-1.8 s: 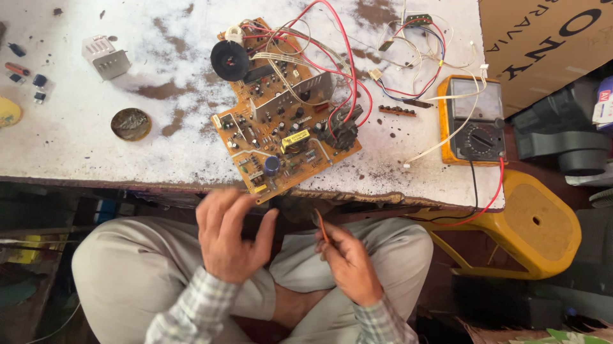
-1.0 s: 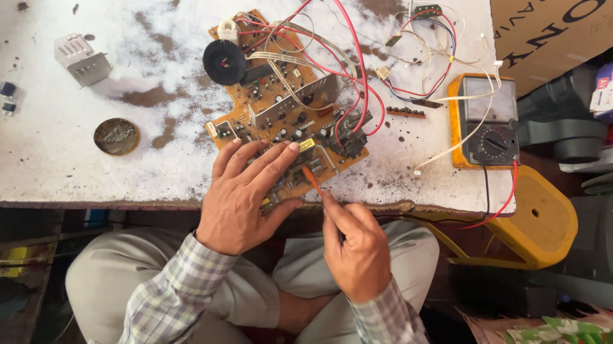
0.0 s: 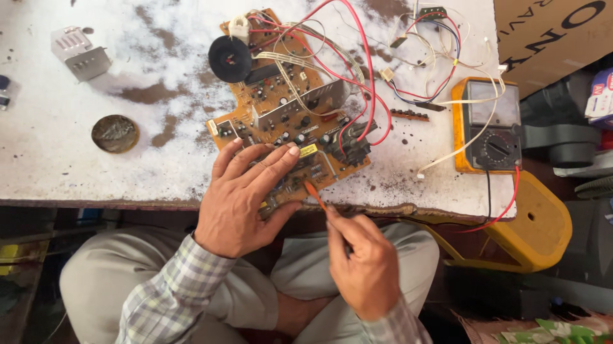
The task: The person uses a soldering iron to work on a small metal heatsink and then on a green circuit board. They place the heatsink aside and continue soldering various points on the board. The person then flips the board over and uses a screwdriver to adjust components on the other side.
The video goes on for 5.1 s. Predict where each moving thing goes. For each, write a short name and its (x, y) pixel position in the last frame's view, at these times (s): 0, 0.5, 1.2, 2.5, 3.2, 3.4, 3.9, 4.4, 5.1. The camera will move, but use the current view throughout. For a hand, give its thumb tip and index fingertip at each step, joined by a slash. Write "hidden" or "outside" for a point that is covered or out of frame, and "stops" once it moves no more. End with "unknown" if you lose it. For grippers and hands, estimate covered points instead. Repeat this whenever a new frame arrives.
orange toothbrush: (326, 207) (353, 201) (374, 211) (358, 186) (366, 193) (362, 191) (334, 173) (345, 164) (337, 182)
left hand: (296, 205)/(294, 146) (294, 205)/(293, 147) (306, 184)/(315, 170) (311, 176)/(311, 155) (308, 163)/(302, 163) (305, 157)/(301, 159) (282, 171)/(307, 130) (292, 187)/(311, 128) (295, 195)/(311, 131)
right hand: (329, 220)/(328, 201) (361, 225)/(363, 208) (378, 227)/(382, 208) (362, 195)/(365, 180) (371, 206)/(375, 189) (368, 203)/(370, 186) (354, 182)/(341, 168) (359, 176)/(354, 166) (341, 195)/(341, 191)

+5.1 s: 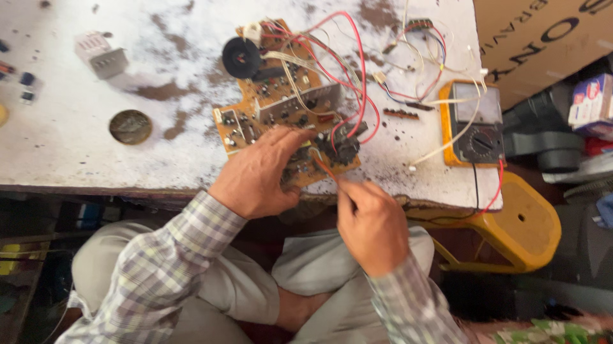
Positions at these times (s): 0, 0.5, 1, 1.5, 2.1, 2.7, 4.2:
orange toothbrush: (335, 179) (330, 201) (318, 194) (317, 195) (382, 213) (333, 200) (352, 218)
left hand: (295, 191)/(310, 130) (294, 192)/(310, 133) (293, 194)/(309, 135) (289, 199)/(306, 140) (286, 205)/(306, 141) (284, 205)/(307, 156) (278, 201)/(300, 160)
right hand: (340, 191)/(339, 187) (337, 216)/(338, 198) (319, 223)/(320, 194) (321, 214)/(322, 202) (381, 234)/(384, 217) (340, 220)/(342, 203) (351, 229)/(352, 214)

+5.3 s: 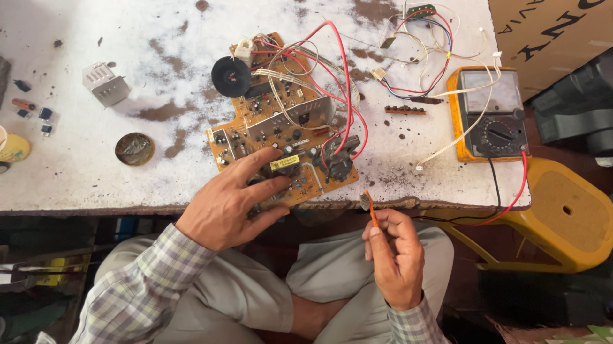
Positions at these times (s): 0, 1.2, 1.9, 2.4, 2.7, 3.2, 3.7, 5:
orange toothbrush: (374, 219) (372, 222) (372, 219) (389, 212) (394, 204) (390, 211) (401, 209) (321, 186)
left hand: (283, 213)/(286, 181) (281, 214)/(302, 174) (281, 210)/(305, 165) (288, 215)/(302, 164) (295, 207)/(295, 187) (285, 206)/(308, 183) (286, 200)/(306, 167) (285, 216)/(278, 172)
right hand: (375, 229)/(374, 216) (373, 232)/(372, 219) (374, 231)/(372, 218) (389, 225)/(389, 209) (393, 217)/(395, 199) (389, 226)/(390, 210) (401, 222)/(403, 205) (342, 195)/(330, 182)

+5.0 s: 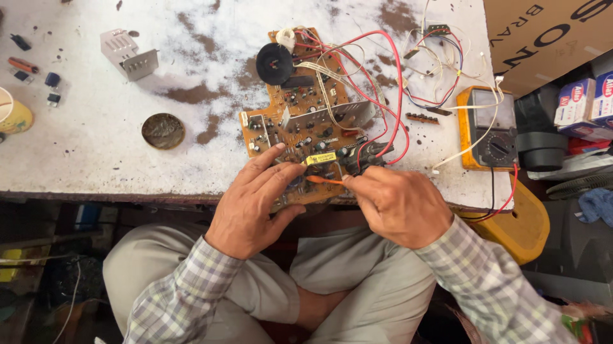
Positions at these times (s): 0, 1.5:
orange toothbrush: (338, 183) (418, 247)
brown circuit board with wires: (316, 122) (306, 136)
left hand: (300, 210)/(300, 166) (301, 227)/(297, 183)
right hand: (358, 192)/(348, 180) (419, 258)/(425, 243)

